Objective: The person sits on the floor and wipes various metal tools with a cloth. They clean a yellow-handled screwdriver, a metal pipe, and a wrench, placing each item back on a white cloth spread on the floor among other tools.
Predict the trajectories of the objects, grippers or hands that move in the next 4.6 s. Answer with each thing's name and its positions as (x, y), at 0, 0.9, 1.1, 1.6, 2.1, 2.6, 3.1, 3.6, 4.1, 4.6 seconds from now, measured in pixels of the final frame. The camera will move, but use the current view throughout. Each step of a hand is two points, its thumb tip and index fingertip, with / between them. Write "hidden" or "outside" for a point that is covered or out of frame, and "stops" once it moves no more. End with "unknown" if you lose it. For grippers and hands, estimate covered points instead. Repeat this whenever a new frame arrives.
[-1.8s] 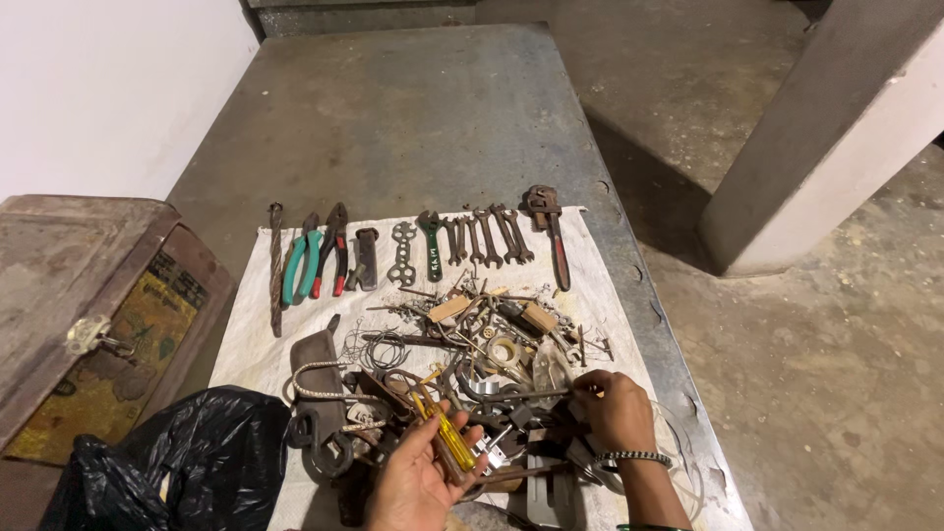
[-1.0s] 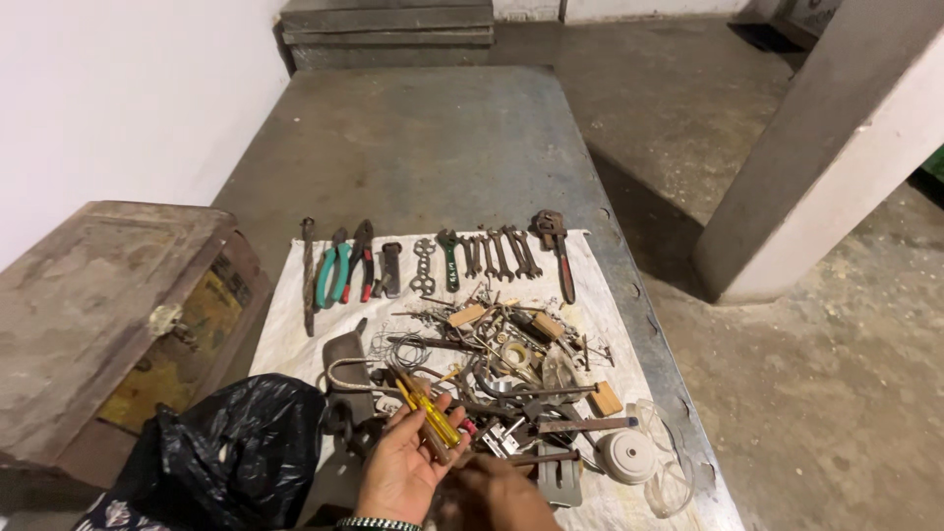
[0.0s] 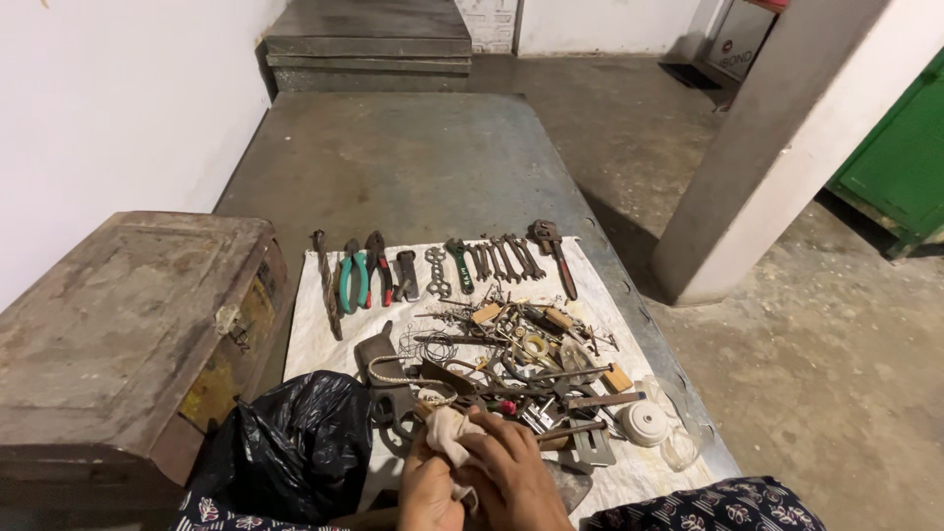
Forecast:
bunch of yellow-handled screwdrivers: (459, 418) (452, 434) (451, 432) (459, 397) (420, 400) (462, 414) (449, 392) (459, 391) (482, 405) (499, 434)
beige wiping rag: (454, 440) (526, 461) (536, 457) (506, 443) (542, 454) (544, 460) (494, 421) (519, 411) (540, 367) (551, 451)
left hand: (458, 446)/(445, 407) (489, 460)/(474, 433) (486, 451)/(469, 428) (485, 420)/(479, 395) (446, 409)/(434, 394) (456, 416)/(467, 389) (459, 415)/(464, 379) (479, 421)/(476, 382) (496, 430)/(497, 402) (509, 451)/(521, 443)
right hand: (465, 469)/(466, 436) (553, 431)/(515, 427) (584, 428)/(542, 427) (549, 446)/(507, 434) (574, 426)/(553, 410) (562, 414)/(552, 400) (468, 445)/(502, 392) (522, 416)/(541, 373) (531, 359)/(538, 330) (512, 386)/(505, 396)

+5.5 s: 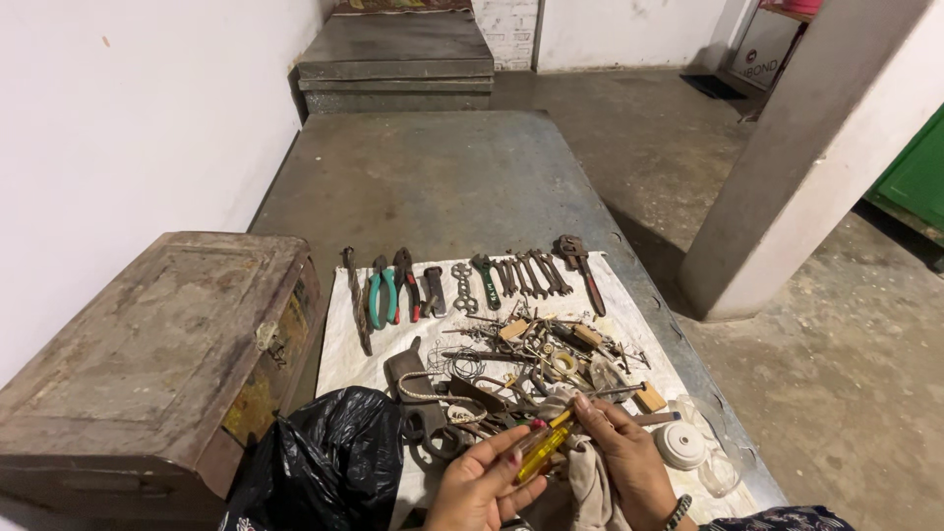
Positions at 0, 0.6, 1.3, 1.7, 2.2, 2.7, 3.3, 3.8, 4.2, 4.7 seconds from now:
bunch of yellow-handled screwdrivers: (540, 445) (537, 411) (536, 404) (525, 430) (495, 404) (504, 407) (526, 411) (545, 415) (547, 435) (541, 438)
beige wiping rag: (587, 469) (508, 446) (519, 440) (581, 388) (538, 476) (557, 455) (533, 422) (500, 446) (601, 382) (533, 414)
left hand: (514, 455)/(527, 435) (507, 459)/(505, 424) (500, 456)/(500, 424) (502, 451)/(506, 425) (481, 433)/(476, 408) (487, 430)/(485, 403) (520, 451)/(525, 422) (514, 448)/(516, 423) (523, 458)/(529, 427) (517, 451)/(518, 425)
right hand: (585, 403)/(567, 407) (506, 472)/(503, 451) (530, 460)/(526, 428) (579, 410)/(579, 379) (565, 459)/(543, 433) (552, 480)/(562, 425) (536, 455)/(548, 433) (514, 482)/(509, 433) (610, 396)/(619, 362) (543, 442)/(540, 399)

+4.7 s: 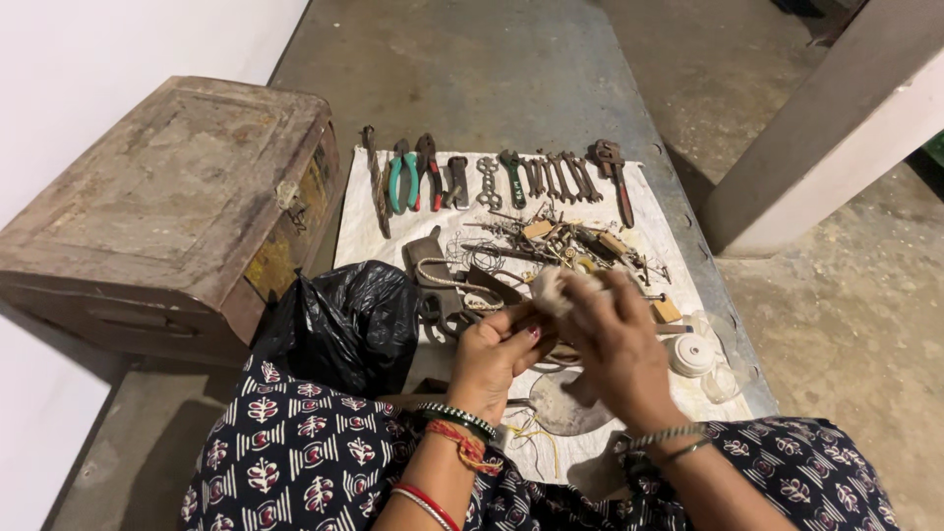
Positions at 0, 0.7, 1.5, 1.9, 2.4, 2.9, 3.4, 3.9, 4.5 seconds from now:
bunch of yellow-handled screwdrivers: (562, 321) (552, 325) (543, 309) (552, 313) (563, 317) (574, 344) (566, 316) (559, 309) (547, 305)
beige wiping rag: (561, 295) (581, 281) (624, 263) (552, 294) (597, 309) (609, 318) (600, 332) (602, 325) (539, 299)
left hand: (537, 330)/(540, 308) (530, 335)/(538, 311) (518, 325)/(523, 303) (526, 330)/(533, 299) (533, 330)/(546, 307) (543, 342)/(564, 332) (551, 336)/(552, 314) (533, 326)/(539, 309) (524, 327)/(529, 309)
right hand: (566, 322)/(570, 281) (583, 306)/(587, 272) (617, 290)/(615, 253) (549, 338)/(548, 284) (624, 307)/(601, 300) (627, 324)/(609, 300) (610, 301)/(597, 297) (618, 296)/(603, 291) (543, 339)/(540, 299)

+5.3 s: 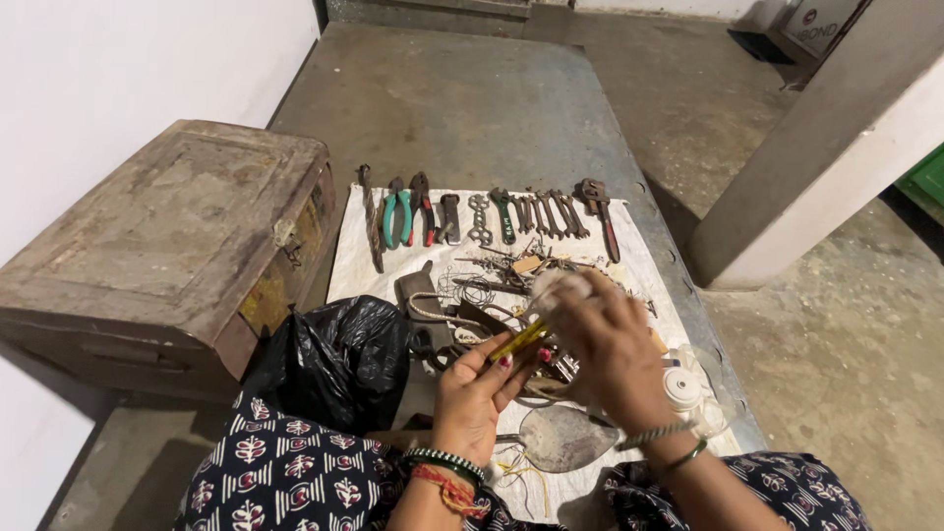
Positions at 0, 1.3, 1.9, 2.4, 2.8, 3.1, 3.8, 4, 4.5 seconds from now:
bunch of yellow-handled screwdrivers: (522, 339) (542, 340) (538, 320) (514, 322) (534, 326) (518, 327) (518, 324) (528, 317) (525, 326)
beige wiping rag: (558, 295) (563, 347) (507, 353) (547, 273) (491, 345) (612, 249) (601, 264) (496, 352) (632, 304)
left hand: (506, 360)/(510, 340) (510, 362)/(521, 364) (488, 353)/(501, 340) (494, 343)/(504, 349) (492, 359)/(504, 347) (493, 348)/(510, 351) (495, 344)/(509, 348) (485, 347)/(501, 338) (502, 346)/(515, 345)
right hand: (565, 339)/(555, 293) (573, 335)/(563, 326) (521, 386)/(515, 361) (558, 302)/(551, 278) (504, 367)/(492, 343) (601, 270)/(608, 251) (589, 289)/(598, 267) (522, 377)/(502, 353) (638, 300)/(635, 292)

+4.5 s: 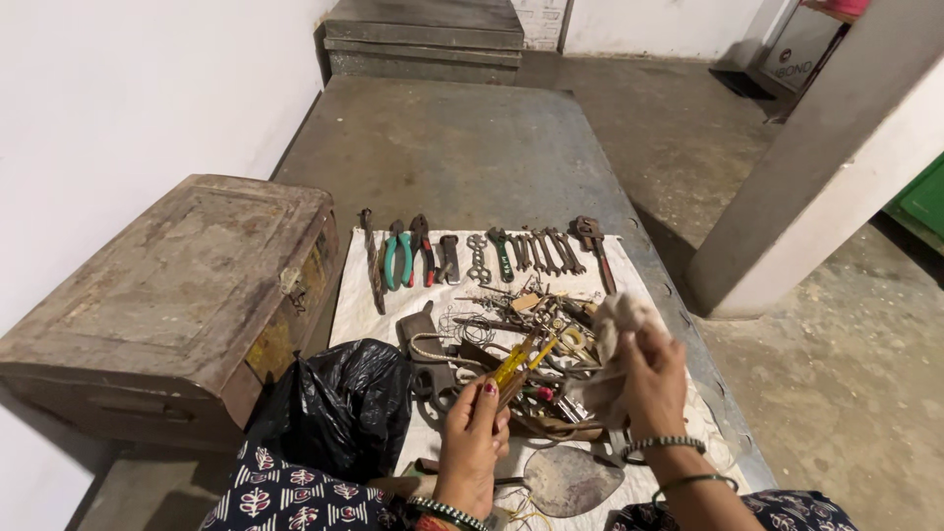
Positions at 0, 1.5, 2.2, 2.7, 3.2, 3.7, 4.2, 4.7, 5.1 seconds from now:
bunch of yellow-handled screwdrivers: (515, 366) (510, 371) (519, 383) (520, 403) (520, 400) (520, 397) (520, 394) (527, 397) (519, 362)
beige wiping rag: (619, 339) (561, 364) (557, 323) (564, 292) (519, 364) (512, 373) (590, 335) (606, 321) (501, 409)
left hand: (492, 387)/(506, 385) (501, 388)/(511, 363) (500, 388)/(517, 367) (498, 401)/(521, 391) (502, 399)/(524, 384) (487, 410)/(503, 394) (494, 399)/(513, 381) (500, 402)/(515, 405) (483, 408)/(500, 393)
right hand: (625, 335)/(622, 327) (563, 378)/(554, 369) (554, 362)/(553, 335) (558, 320)/(562, 297) (528, 391)/(516, 369) (520, 418)/(511, 392) (607, 307)/(591, 301) (626, 307)/(596, 311) (517, 438)/(499, 409)

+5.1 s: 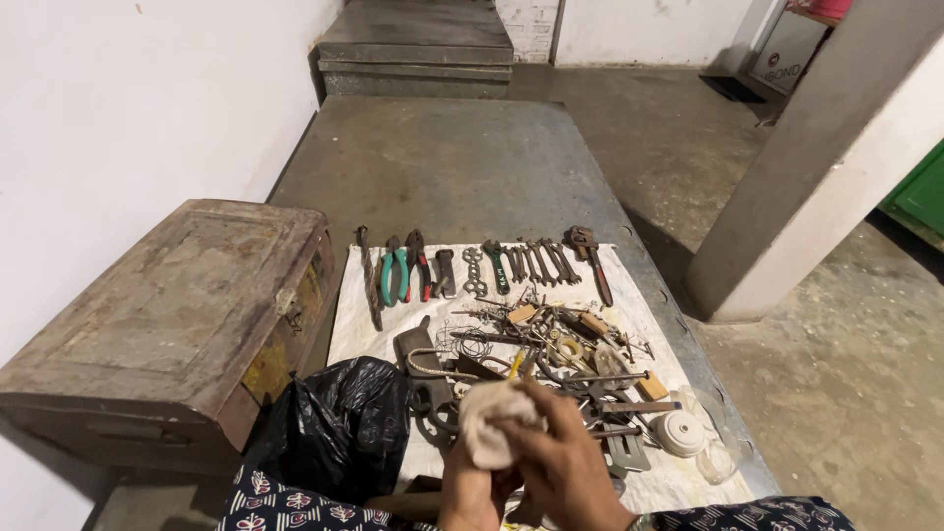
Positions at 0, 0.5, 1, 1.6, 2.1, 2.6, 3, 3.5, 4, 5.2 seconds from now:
bunch of yellow-handled screwdrivers: (515, 373) (510, 389) (506, 406) (519, 405) (517, 400) (515, 394) (529, 396) (529, 393) hidden (520, 379)
beige wiping rag: (497, 420) (501, 397) (559, 346) (559, 313) (505, 391) (562, 398) (552, 395) (553, 387) (509, 389) (561, 425)
left hand: (480, 420)/(497, 404) (491, 412)/(508, 404) (486, 407)/(503, 395) (495, 417)/(514, 391) (498, 415)/(508, 388) (491, 408)/(506, 387) (505, 411)/(525, 389) (506, 413)/(523, 393) (503, 408)/(518, 386) (509, 419)/(500, 368)
right hand: (514, 449)/(494, 420) (512, 438)/(498, 401) (563, 380)/(556, 346) (553, 332)/(549, 309) (520, 415)/(499, 390) (564, 382)/(546, 367) (548, 372)/(544, 379) (561, 366)/(548, 350) (511, 423)/(515, 399) (568, 367)/(545, 391)

